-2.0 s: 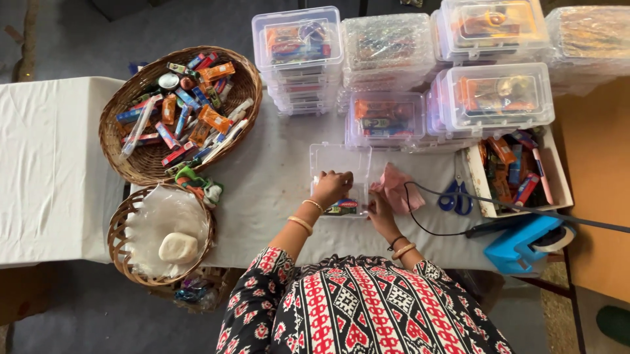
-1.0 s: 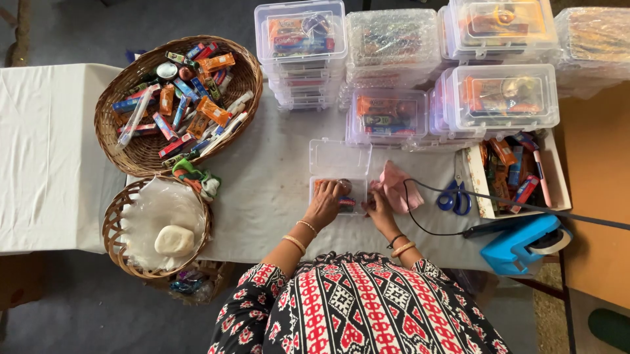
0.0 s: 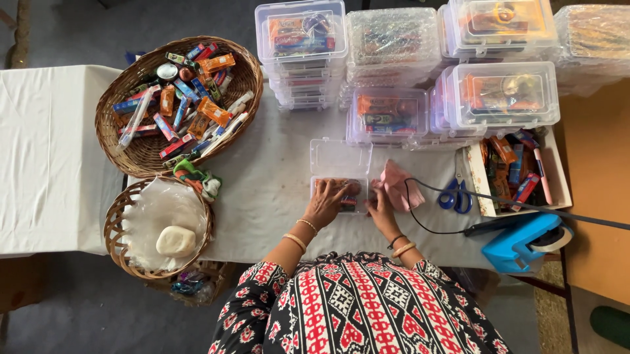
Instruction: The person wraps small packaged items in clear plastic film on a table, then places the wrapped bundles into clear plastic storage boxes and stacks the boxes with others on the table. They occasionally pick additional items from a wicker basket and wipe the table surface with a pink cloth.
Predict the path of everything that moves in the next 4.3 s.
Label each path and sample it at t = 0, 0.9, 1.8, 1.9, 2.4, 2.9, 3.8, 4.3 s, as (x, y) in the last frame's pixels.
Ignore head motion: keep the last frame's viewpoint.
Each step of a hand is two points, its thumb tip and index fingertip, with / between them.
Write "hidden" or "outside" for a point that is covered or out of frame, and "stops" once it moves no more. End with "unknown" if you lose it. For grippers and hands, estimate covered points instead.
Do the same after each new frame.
film-wrapped bundle of small packets: (341, 197) (341, 197) (341, 197) (340, 198) (338, 198) (340, 197) (297, 147) (309, 134)
clear plastic storage box: (340, 195) (341, 195) (343, 196) (342, 197) (340, 198) (340, 197) (297, 147) (307, 135)
left hand: (339, 205)/(349, 184) (326, 208)/(338, 182) (331, 196)/(327, 168) (329, 183)/(314, 155) (307, 174)/(318, 171) (319, 210)/(309, 190) (281, 164)/(270, 152) (290, 150)/(274, 139)
right hand: (362, 203)/(367, 191) (364, 198)/(357, 180) (366, 208)/(361, 190) (365, 202)/(372, 183) (363, 195)/(370, 182) (361, 208)/(362, 193) (373, 215)/(373, 195) (376, 216)/(376, 197)

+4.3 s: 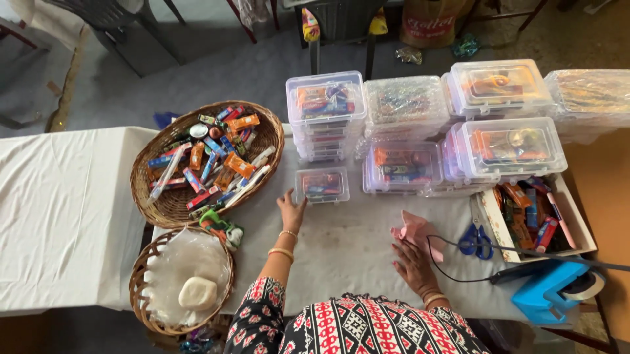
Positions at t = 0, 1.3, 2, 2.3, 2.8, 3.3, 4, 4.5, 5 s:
clear plastic storage box: (406, 163) (395, 167) (394, 170) (404, 100) (402, 93) (407, 95) stops
clear plastic storage box: hidden hidden hidden (402, 166) (402, 166) (402, 166) (395, 166) (395, 167) (384, 171)
left hand: (306, 198)/(291, 187) (371, 177)/(361, 180) (357, 184)/(351, 186) (368, 119)/(357, 127) (378, 97)/(364, 106) (381, 103)/(368, 101) (376, 178)/(360, 171) (375, 180)/(362, 172) (358, 183)/(348, 175)

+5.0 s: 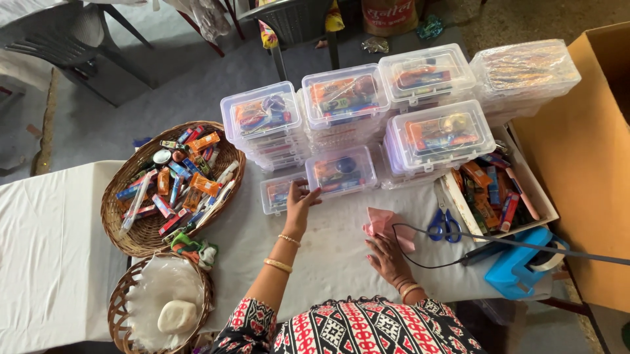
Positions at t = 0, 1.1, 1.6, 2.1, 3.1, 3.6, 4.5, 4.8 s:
clear plastic storage box: (341, 173) (257, 112) stops
clear plastic storage box: hidden (357, 165) (357, 165) (357, 165) (288, 183) (287, 182) (287, 182) hidden
clear plastic storage box: hidden hidden hidden hidden (353, 168) (353, 168) (337, 179) (292, 181)
left hand: (318, 188)/(309, 181) (306, 207)/(286, 201) (274, 204)/(267, 206) (295, 189)/(290, 188) (266, 200)/(263, 198) (276, 197)/(265, 192) (311, 192)/(308, 195) (267, 196)/(267, 200)

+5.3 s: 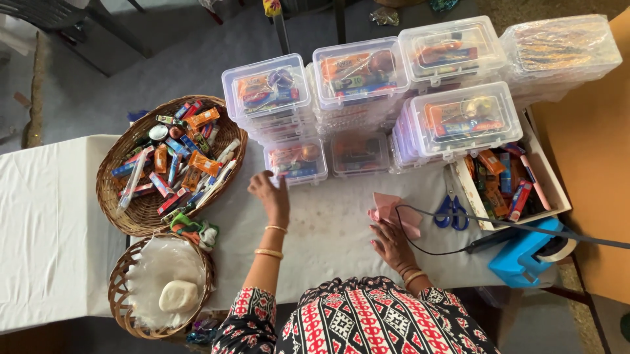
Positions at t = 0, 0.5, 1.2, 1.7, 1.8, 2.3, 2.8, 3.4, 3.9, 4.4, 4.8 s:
clear plastic storage box: (360, 153) (360, 153) (361, 153) (361, 155) (362, 156) (362, 157) (324, 165) (288, 153) (289, 158) stops
clear plastic storage box: (466, 118) (466, 118) (466, 118) (466, 118) (466, 118) (466, 118) (466, 118) (466, 118) (466, 118) (461, 120) (452, 153)
left hand: (280, 176)/(270, 174) (355, 182)/(330, 168) (350, 168)/(340, 172) (352, 172)/(335, 169) (351, 171)/(338, 170) (346, 170)/(338, 174) (298, 181)/(294, 177) (276, 169)/(264, 164) (292, 229)/(290, 223) (305, 241)/(306, 237) (329, 232)/(331, 225)
right hand: (372, 242)/(371, 225) (371, 243)/(371, 226) (372, 244)/(372, 228) (372, 245)/(372, 229) (372, 245)/(371, 229) (373, 245)/(372, 228) (372, 241)/(371, 224) (372, 238)/(371, 223) (398, 191)/(412, 169) (498, 134)/(507, 129) (487, 175)/(502, 163)

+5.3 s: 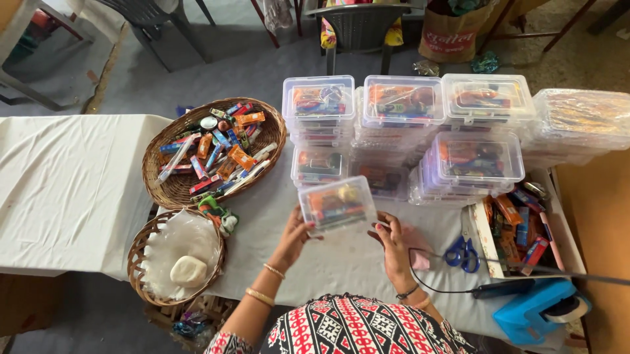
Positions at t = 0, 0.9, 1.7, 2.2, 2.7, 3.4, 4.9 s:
clear plastic storage box: (338, 205) (319, 160) (319, 160) (319, 160) (319, 160) (327, 165) (329, 168)
pink cloth: (415, 248) (400, 235) (358, 238) (382, 242) (389, 240) stops
left hand: (312, 224)/(308, 200) (291, 179)/(278, 170) (299, 287)/(304, 257) (283, 294)/(286, 265) (294, 258)/(289, 249) (297, 186)/(300, 181) (290, 154)/(299, 153)
right hand: (379, 228)/(379, 215) (403, 258)/(401, 242) (376, 252)/(361, 245) (385, 263)/(388, 247) (361, 210)/(363, 195) (359, 191)/(359, 183) (365, 197)/(363, 191)

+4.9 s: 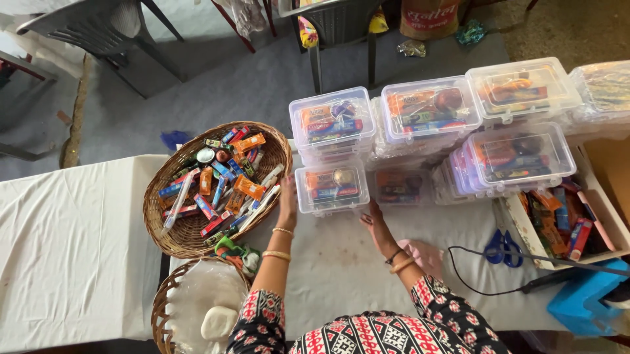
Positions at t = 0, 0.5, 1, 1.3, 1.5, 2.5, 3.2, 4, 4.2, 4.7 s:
clear plastic storage box: (402, 187) (402, 187) (402, 187) (399, 192) (402, 202) (334, 195) (327, 187) (362, 202) (389, 199) (423, 186)
pink cloth: (422, 257) (405, 255) (406, 237) (406, 239) (409, 245) (438, 259) stops
left hand: (288, 177)/(296, 172) (282, 196)/(277, 189) (316, 262)/(309, 254) (322, 287)/(317, 279) (324, 286)/(319, 278) (311, 246)/(309, 239) (291, 193)/(303, 187) (320, 205)/(335, 201) (341, 200)/(346, 191) (370, 188)/(368, 179)
right hand: (374, 206)/(369, 197) (401, 257)/(399, 236) (411, 203)/(417, 202) (412, 193)/(427, 197) (417, 201)/(428, 202) (361, 188)/(367, 188) (392, 233)/(395, 214) (383, 226)/(387, 211) (401, 224)/(404, 214) (422, 216)/(427, 205)

